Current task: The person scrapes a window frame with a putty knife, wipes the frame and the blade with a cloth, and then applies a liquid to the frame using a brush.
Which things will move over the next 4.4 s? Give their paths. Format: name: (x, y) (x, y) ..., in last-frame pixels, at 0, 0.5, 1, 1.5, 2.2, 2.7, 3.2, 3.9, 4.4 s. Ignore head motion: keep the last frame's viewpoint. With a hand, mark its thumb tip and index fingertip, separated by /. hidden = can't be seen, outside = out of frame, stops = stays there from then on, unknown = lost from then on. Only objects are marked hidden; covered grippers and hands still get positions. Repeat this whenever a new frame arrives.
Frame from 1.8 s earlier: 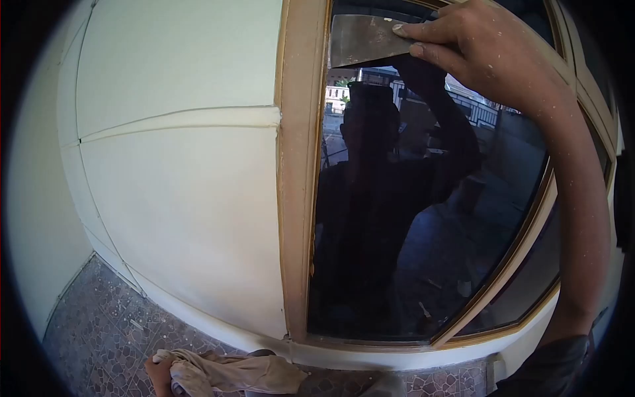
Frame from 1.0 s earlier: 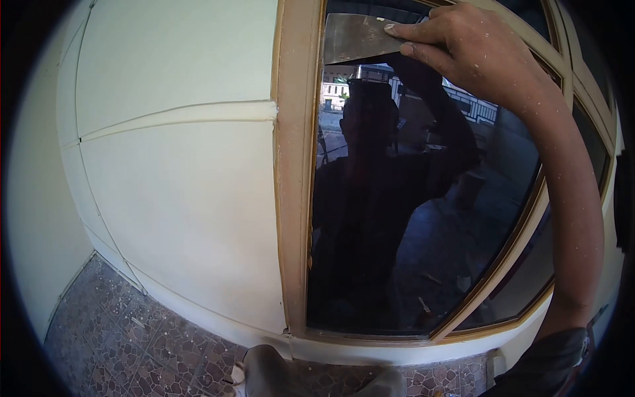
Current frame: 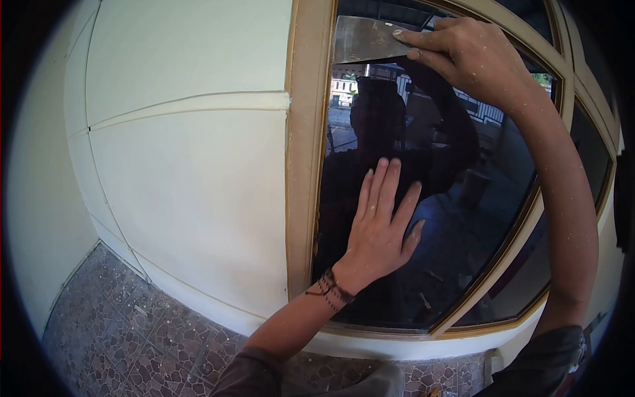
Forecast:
metal putty knife: (391, 40) (390, 39) (395, 43) (389, 47) (387, 51) (398, 47) (385, 68) (386, 76) (386, 81)
left hand: (418, 221)/(419, 186) (421, 212)/(422, 170) (420, 214)/(422, 172) unknown
right hand: (421, 53)/(411, 33) (423, 52)/(421, 39) (424, 56)/(414, 35) (416, 63)/(404, 41) (418, 66)/(410, 46) (430, 63)/(419, 43) (420, 88)/(410, 66) unknown

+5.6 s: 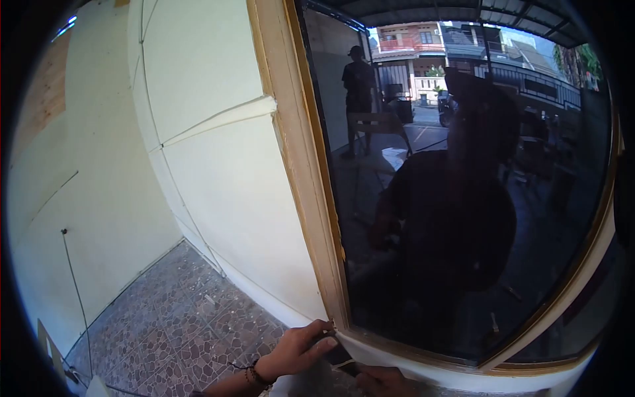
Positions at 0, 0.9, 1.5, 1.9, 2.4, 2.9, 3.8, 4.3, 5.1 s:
metal putty knife: (343, 362) (347, 351) (342, 356) (334, 360) (313, 355) (265, 365) (231, 364) (238, 354) (251, 352)
long stained white cloth: hidden (279, 384) (279, 384) (282, 380) (279, 383) (228, 366) (208, 359) (212, 347) (225, 333)
left hand: (332, 340)/(333, 329) (217, 299)/(263, 291) (263, 387)/(259, 387) (274, 374)/(273, 375) (274, 379)/(270, 380) (227, 353)/(230, 351) (199, 363)/(203, 360) (201, 366)/(194, 352) (224, 338)/(227, 327)
right hand: (363, 372)/(358, 371) (354, 362)/(347, 362) (339, 368)/(341, 362) (326, 377)/(334, 369) (309, 366)/(312, 362) (259, 365)/(261, 361) (231, 367)/(232, 342) (238, 355)/(246, 330) (253, 343)/(267, 313)

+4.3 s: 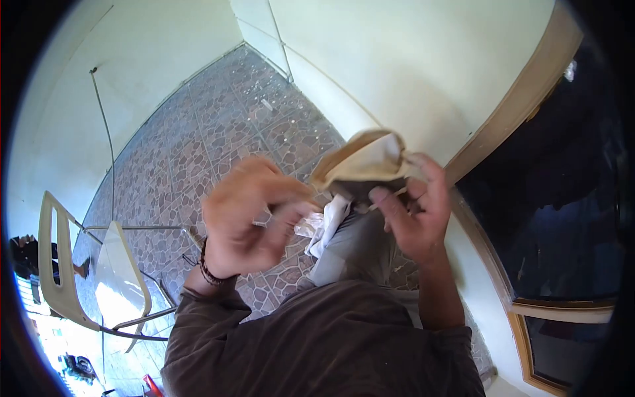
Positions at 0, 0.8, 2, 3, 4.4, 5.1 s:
metal putty knife: (377, 191) (464, 207) (476, 216) (561, 267) (551, 159) (551, 153)
long stained white cloth: (349, 174) (467, 163) (499, 173) (511, 239) (534, 155) (532, 167)
left hand: (317, 211)/(320, 183) (474, 175)/(458, 150) (474, 203)/(467, 217) (449, 222)/(461, 174) (524, 149)/(537, 158) (530, 156)/(541, 153)
right hand: (378, 193)/(402, 154) (500, 197)/(500, 148) (507, 177)/(507, 155) (586, 264)/(595, 246) (543, 146)/(550, 138) (545, 139)/(551, 134)

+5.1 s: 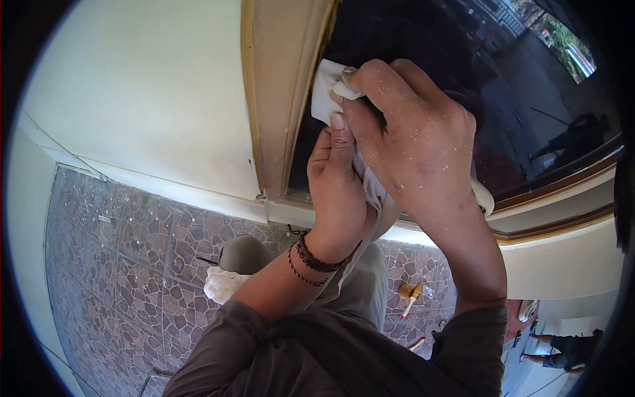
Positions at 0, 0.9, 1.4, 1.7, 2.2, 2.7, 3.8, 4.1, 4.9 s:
metal putty knife: (379, 119) (378, 117) (385, 123) (380, 144) (354, 159) (336, 159) (330, 152) (331, 149) (330, 162)
long stained white cloth: (357, 149) (362, 163) (361, 172) (347, 117) (346, 118) (318, 153) (311, 152) (309, 153) (311, 166)
left hand: (346, 131)/(364, 108) (342, 127)/(361, 106) (330, 121)/(354, 130) (324, 126)/(347, 135) (325, 131)/(338, 135) (325, 173)/(321, 147) (321, 188)/(320, 163) (325, 188)/(318, 158) (326, 198)/(315, 178)
right hand: (356, 101)/(363, 90) (354, 102)/(366, 91) (358, 111)/(375, 88) (354, 119)/(388, 108) (346, 126)/(372, 123) (351, 122)/(369, 123) (349, 113)/(371, 115) (350, 110)/(374, 112) (348, 125)/(372, 126)

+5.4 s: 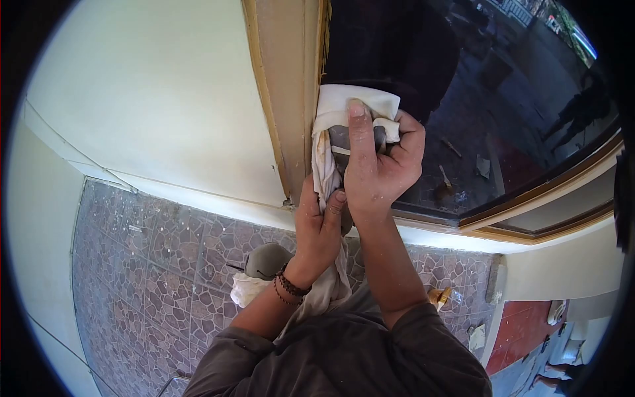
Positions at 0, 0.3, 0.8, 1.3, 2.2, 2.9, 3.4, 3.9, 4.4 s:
metal putty knife: (342, 151) (345, 144) (348, 136) (349, 129) (358, 109) (367, 84) (369, 78) (375, 56) (391, 22)
long stained white cloth: (323, 159) (325, 152) (326, 146) (326, 136) (331, 117) (339, 93) (340, 86) (342, 67) (356, 33)
left hand: (338, 191)/(330, 171) (337, 187)/(330, 162) (343, 180)/(335, 158) (347, 175)/(338, 156) (353, 163)/(344, 137) (364, 143)/(357, 123) (367, 138)/(357, 117) (370, 126)/(362, 91) (394, 97)/(378, 68)
right hand: (353, 110)/(379, 113) (358, 100)/(384, 105) (361, 87)/(389, 94) (364, 77)/(395, 85) (370, 49)/(410, 59) (380, 17)/(423, 30) (384, 11)/(428, 23) outside/(435, 0) outside

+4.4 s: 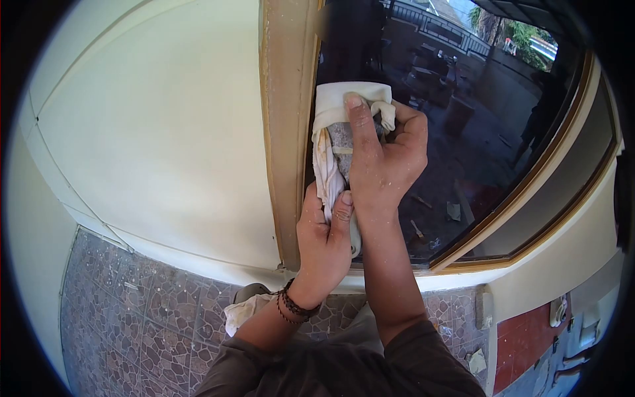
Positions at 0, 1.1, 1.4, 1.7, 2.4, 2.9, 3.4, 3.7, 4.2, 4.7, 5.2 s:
metal putty knife: (343, 152) (346, 135) (347, 130) (349, 119) (354, 94) (370, 175) (353, 144) (351, 137) (354, 112) (406, 111) (411, 56)
long stained white cloth: (325, 161) (326, 143) (326, 137) (328, 127) (332, 105) (347, 181) (332, 156) (332, 148) (334, 124) (379, 119) (387, 79)
left hand: (346, 194)/(339, 174) (350, 175)/(342, 162) (353, 169)/(345, 154) (354, 159)/(343, 151) (358, 135)/(347, 128) (373, 222)/(354, 196) (362, 200)/(351, 169) (358, 194)/(350, 162) (362, 174)/(356, 150) (406, 187)/(377, 137) (428, 161)/(386, 94)
right hand: (356, 100)/(383, 110) (360, 74)/(390, 85) (363, 67)/(391, 79) (366, 56)/(395, 70) (374, 28)/(405, 42) (381, 107)/(401, 115) (362, 71)/(387, 81) (363, 64)/(391, 75) (362, 36)/(395, 50) (431, 33)/(439, 44) outside

